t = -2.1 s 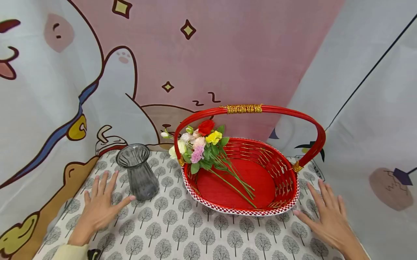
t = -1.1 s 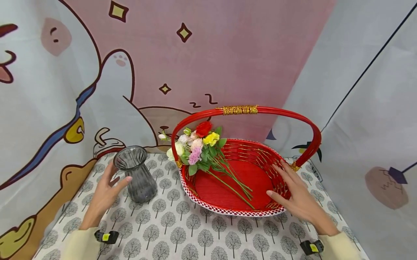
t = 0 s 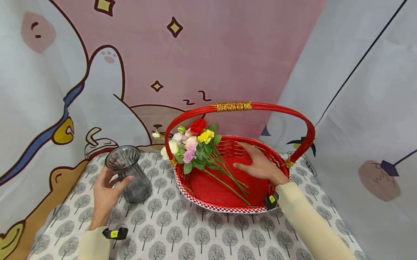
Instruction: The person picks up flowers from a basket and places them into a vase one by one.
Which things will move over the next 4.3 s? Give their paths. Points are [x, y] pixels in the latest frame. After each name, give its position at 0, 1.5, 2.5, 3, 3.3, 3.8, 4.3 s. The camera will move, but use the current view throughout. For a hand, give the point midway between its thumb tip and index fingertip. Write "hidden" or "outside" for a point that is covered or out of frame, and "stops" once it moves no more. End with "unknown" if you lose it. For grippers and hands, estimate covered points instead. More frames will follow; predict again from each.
right hand: [241, 154] [225, 158] [228, 157] [229, 158] [228, 158] [230, 160] [225, 162]

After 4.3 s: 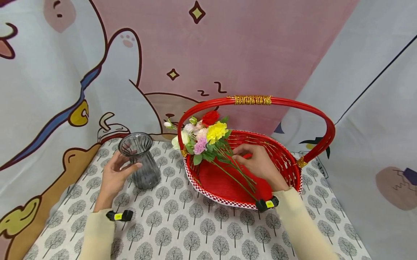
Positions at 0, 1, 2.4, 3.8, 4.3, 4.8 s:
yellow carnation: [217, 132] [198, 115] [163, 94] [130, 65] [126, 70] [124, 89]
right hand: [237, 157] [211, 146] [173, 130] [142, 102] [139, 105] [137, 119]

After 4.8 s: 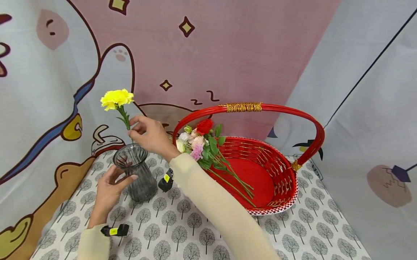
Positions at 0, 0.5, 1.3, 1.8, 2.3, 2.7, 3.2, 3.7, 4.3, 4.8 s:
yellow carnation: [117, 100] [112, 113] [100, 135] [107, 142] [118, 153] stops
right hand: [131, 129] [129, 140] [128, 154] [131, 160] [127, 153] [125, 149] [129, 144] [140, 148] [164, 154] [187, 152]

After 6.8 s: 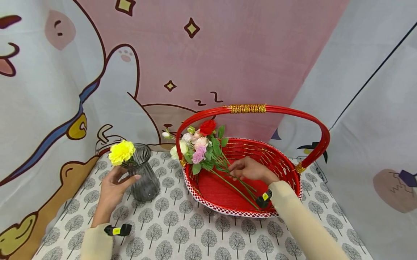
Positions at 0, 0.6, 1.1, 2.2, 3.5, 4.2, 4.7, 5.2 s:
pink carnation: [199, 155] [199, 156] [200, 156] [202, 134] [173, 140] [162, 99] [142, 74] [133, 55]
right hand: [235, 173] [236, 174] [236, 173] [234, 165] [211, 170] [187, 147] [167, 129] [153, 113]

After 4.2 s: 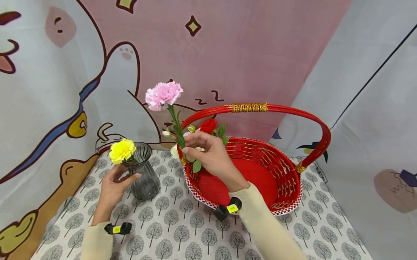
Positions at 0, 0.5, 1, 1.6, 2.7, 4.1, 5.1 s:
pink carnation: [164, 97] [143, 71] [135, 53] [137, 46] [125, 95] [131, 121] [131, 121]
right hand: [188, 146] [167, 128] [154, 111] [149, 104] [145, 137] [147, 153] [162, 159]

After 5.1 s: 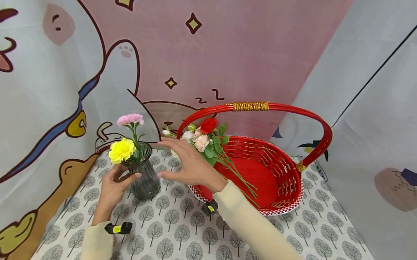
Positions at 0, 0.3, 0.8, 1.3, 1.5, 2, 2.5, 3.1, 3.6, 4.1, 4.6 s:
pale peach flower: [202, 142] [202, 142] [202, 142] [202, 142] [202, 142] [202, 142] [202, 142] [202, 142] [203, 143] [204, 140] [211, 134]
right hand: [162, 158] [175, 160] [191, 160] [207, 155] [212, 154] [221, 160] [227, 164] [228, 164] [230, 166] [233, 162] [235, 160]

